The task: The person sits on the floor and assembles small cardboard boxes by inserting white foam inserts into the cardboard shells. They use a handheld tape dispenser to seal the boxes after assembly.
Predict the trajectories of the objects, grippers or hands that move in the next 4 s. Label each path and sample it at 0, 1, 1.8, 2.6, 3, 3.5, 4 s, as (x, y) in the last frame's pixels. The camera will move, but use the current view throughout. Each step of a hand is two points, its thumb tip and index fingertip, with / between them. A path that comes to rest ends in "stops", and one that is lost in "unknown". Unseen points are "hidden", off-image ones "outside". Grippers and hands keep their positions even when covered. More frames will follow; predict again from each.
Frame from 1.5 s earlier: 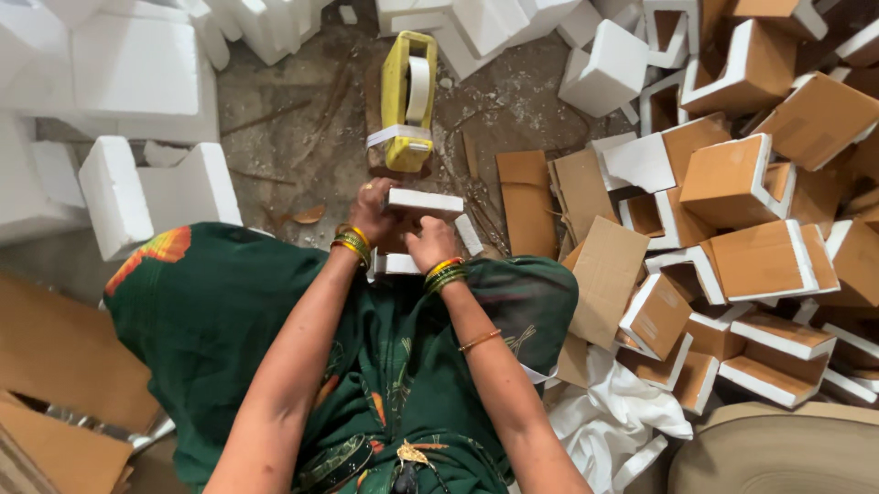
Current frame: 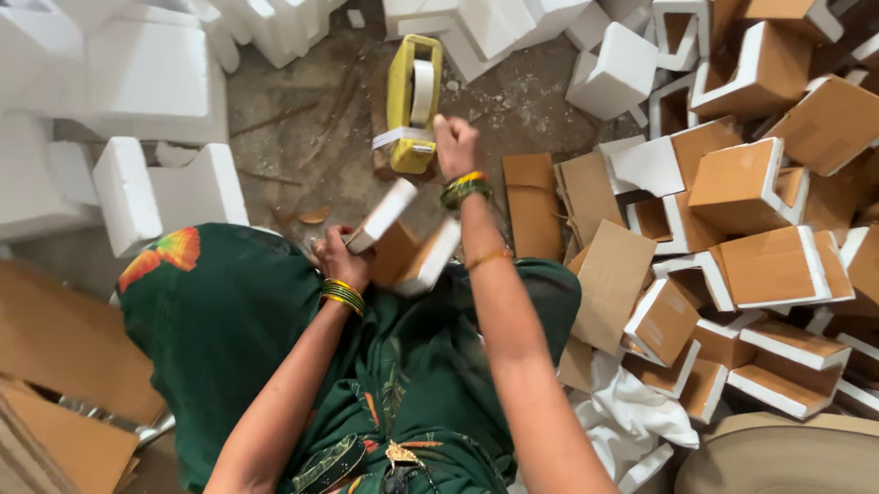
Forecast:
cardboard-covered U-shaped foam piece: (401, 244) (410, 215) (419, 213) (426, 272) (450, 359) (456, 370) (433, 302)
left hand: (373, 250)/(347, 231) (387, 233)/(361, 209) (388, 242)/(361, 203) (384, 288)/(379, 250) (425, 343)/(455, 358) (433, 361)/(461, 381) (402, 283)/(393, 244)
right hand: (437, 125)/(440, 144) (393, 279)/(396, 276) (479, 173)/(445, 176) (415, 203)/(398, 209) (477, 335)/(438, 286) (440, 311)/(431, 288) (466, 290)/(453, 240)

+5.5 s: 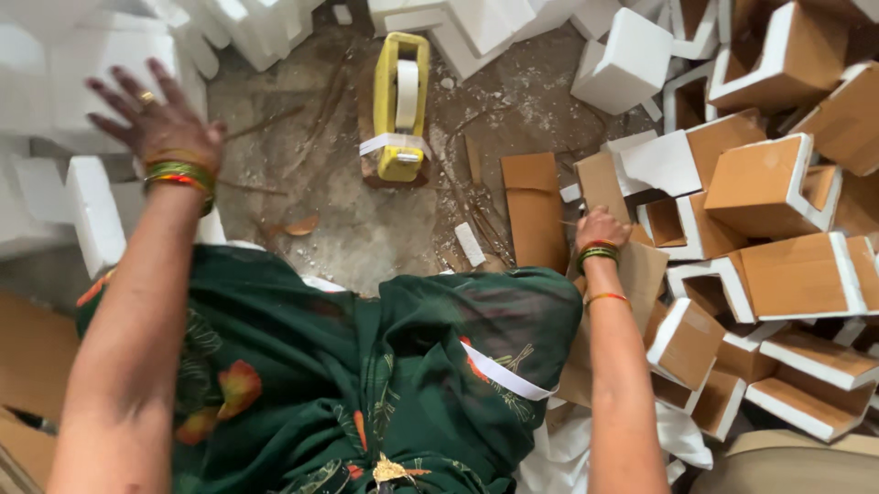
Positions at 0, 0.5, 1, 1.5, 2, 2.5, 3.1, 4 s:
white U-shaped foam insert: (117, 75) (51, 82) (240, 101) (262, 98) (189, 153) (399, 240) (416, 227) (417, 227)
long cardboard strip: hidden (767, 172) (685, 208) (610, 157) (403, 221) (344, 225) (362, 232) (367, 239)
stack of long cardboard strips: (604, 195) (771, 197) (710, 257) (640, 269) stops
left hand: (217, 125)/(148, 63) (44, 118)/(41, 131) (176, 166)/(187, 146) (188, 163)/(216, 154) (209, 192)/(221, 203) (363, 234)/(346, 227) (334, 227)/(295, 198) (356, 219)/(336, 201)
right hand: (589, 212)/(607, 209) (841, 238)/outside (730, 246)/(739, 242) (593, 228)/(610, 218) (463, 268)/(456, 232) (420, 275)/(452, 217) (443, 229)/(470, 185) (446, 222)/(469, 184)

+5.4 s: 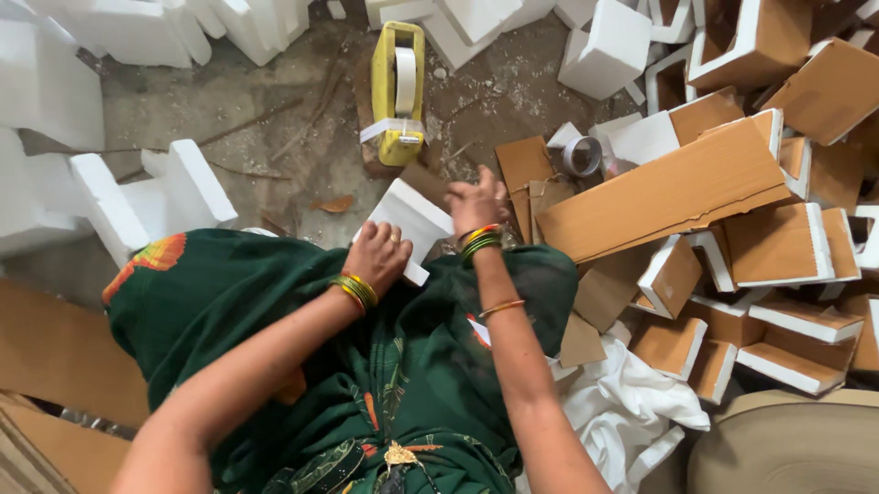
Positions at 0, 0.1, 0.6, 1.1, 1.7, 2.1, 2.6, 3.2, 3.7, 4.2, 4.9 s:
white U-shaped foam insert: (409, 226) (399, 229) (396, 199) (387, 192) (398, 204) (394, 198) (367, 175) (399, 203) (401, 208) (395, 214) (374, 205)
long cardboard strip: (426, 185) (407, 186) (404, 163) hidden hidden hidden hidden (391, 271) stops
short creased cardboard strip: (523, 178) (523, 178) (523, 178) (523, 178) (558, 133) (572, 110) (384, 198) (396, 199) (394, 200) (398, 192) (407, 195)
left hand: (400, 252)/(396, 252) (401, 253)/(396, 254) (416, 249)/(396, 226) (403, 240)/(393, 225) (410, 249)/(401, 233) (408, 235)/(395, 221) (363, 198)/(370, 186) (372, 206)/(365, 202) (373, 209)/(367, 202) (374, 217)/(372, 207) (373, 201)/(376, 195)
right hand: (449, 203)/(452, 189) (433, 202)/(432, 188) (407, 186)/(424, 166) (450, 168)/(455, 153) (560, 154)/(573, 166) (605, 154)/(604, 167) (425, 235)/(423, 228) (432, 220)/(406, 210) (439, 210)/(439, 197) (435, 190)/(443, 171) (425, 191)/(433, 177)

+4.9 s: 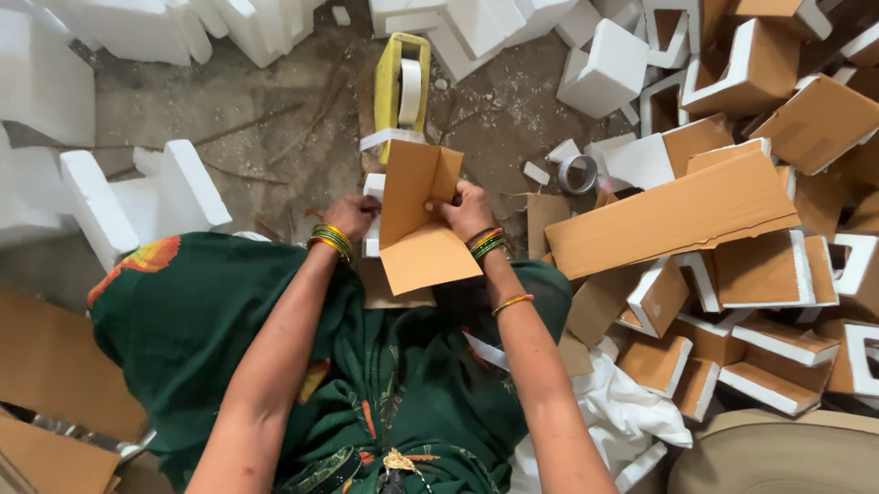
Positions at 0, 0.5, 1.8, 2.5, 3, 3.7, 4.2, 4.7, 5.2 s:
white U-shaped foam insert: (375, 217) (373, 206) (402, 229) (401, 221) (399, 225) (395, 236) (387, 231) (395, 234) (396, 238)
short creased cardboard strip: (423, 220) (413, 209) (400, 236) (399, 227) (397, 226) (392, 238) (387, 230) (398, 236) (397, 239)
left hand: (375, 213)/(378, 207) (383, 200)/(381, 200) (370, 219)/(360, 185) (370, 214)/(363, 182) (382, 208)/(371, 188) (391, 217)/(370, 164) (377, 187)/(379, 182) (382, 208)/(393, 183) (392, 210)/(403, 190)
right hand: (429, 206)/(437, 193) (429, 205)/(434, 198) (418, 212)/(431, 201) (370, 267)/(400, 248) (374, 252)/(416, 263) (408, 218)/(420, 187) (400, 214)/(416, 188) (406, 221)/(417, 191) (409, 217)/(417, 190)

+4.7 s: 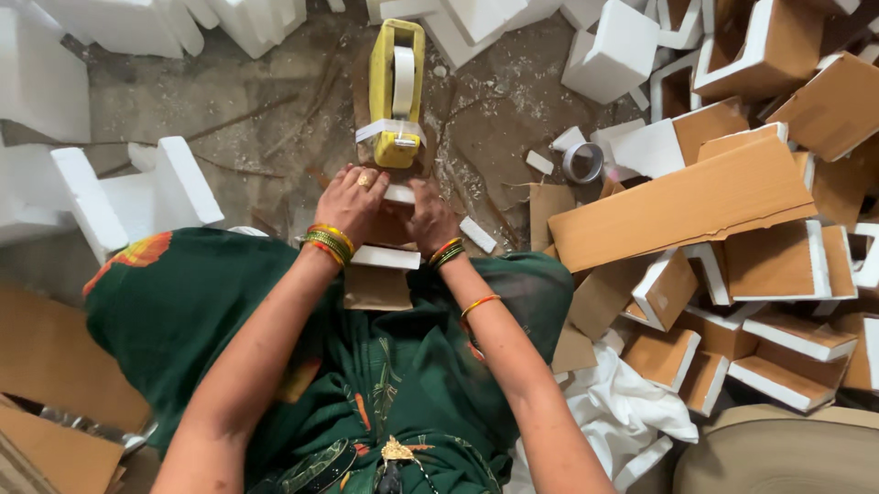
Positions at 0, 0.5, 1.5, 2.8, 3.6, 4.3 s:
left hand: (373, 198)/(384, 172) (384, 201)/(395, 180) (387, 222)/(387, 182) (394, 207)/(388, 181) (376, 206)/(383, 178) (382, 213)/(384, 181)
right hand: (400, 211)/(411, 180) (402, 208)/(409, 180) (397, 218)/(397, 213) (403, 215)/(400, 181) (402, 123)/(404, 127) (387, 216)/(388, 212)

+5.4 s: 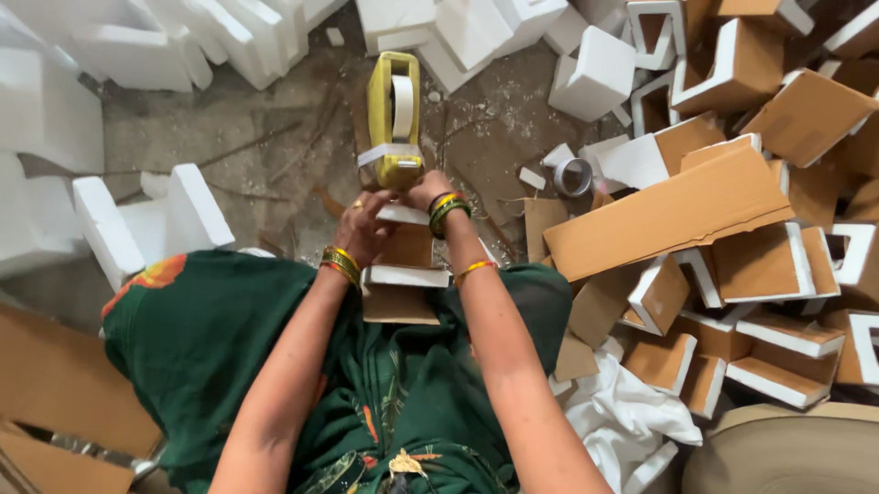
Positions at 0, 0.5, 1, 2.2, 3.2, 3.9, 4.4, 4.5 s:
long cardboard strip: (400, 303) (400, 299) (434, 287) hidden hidden hidden hidden hidden
left hand: (393, 224)/(395, 194) (392, 241)/(376, 212) (385, 243)/(390, 201) (394, 219)/(406, 198) (410, 235)/(401, 206) (405, 237)/(393, 197) (392, 227)/(392, 194) (395, 230)/(393, 196)
right hand: (398, 193)/(414, 189) (426, 231)/(434, 204) (444, 235)/(481, 220) (418, 215)/(411, 206) (411, 243)/(407, 231) (401, 210)/(406, 209) (418, 228)/(423, 201) (413, 236)/(416, 201)

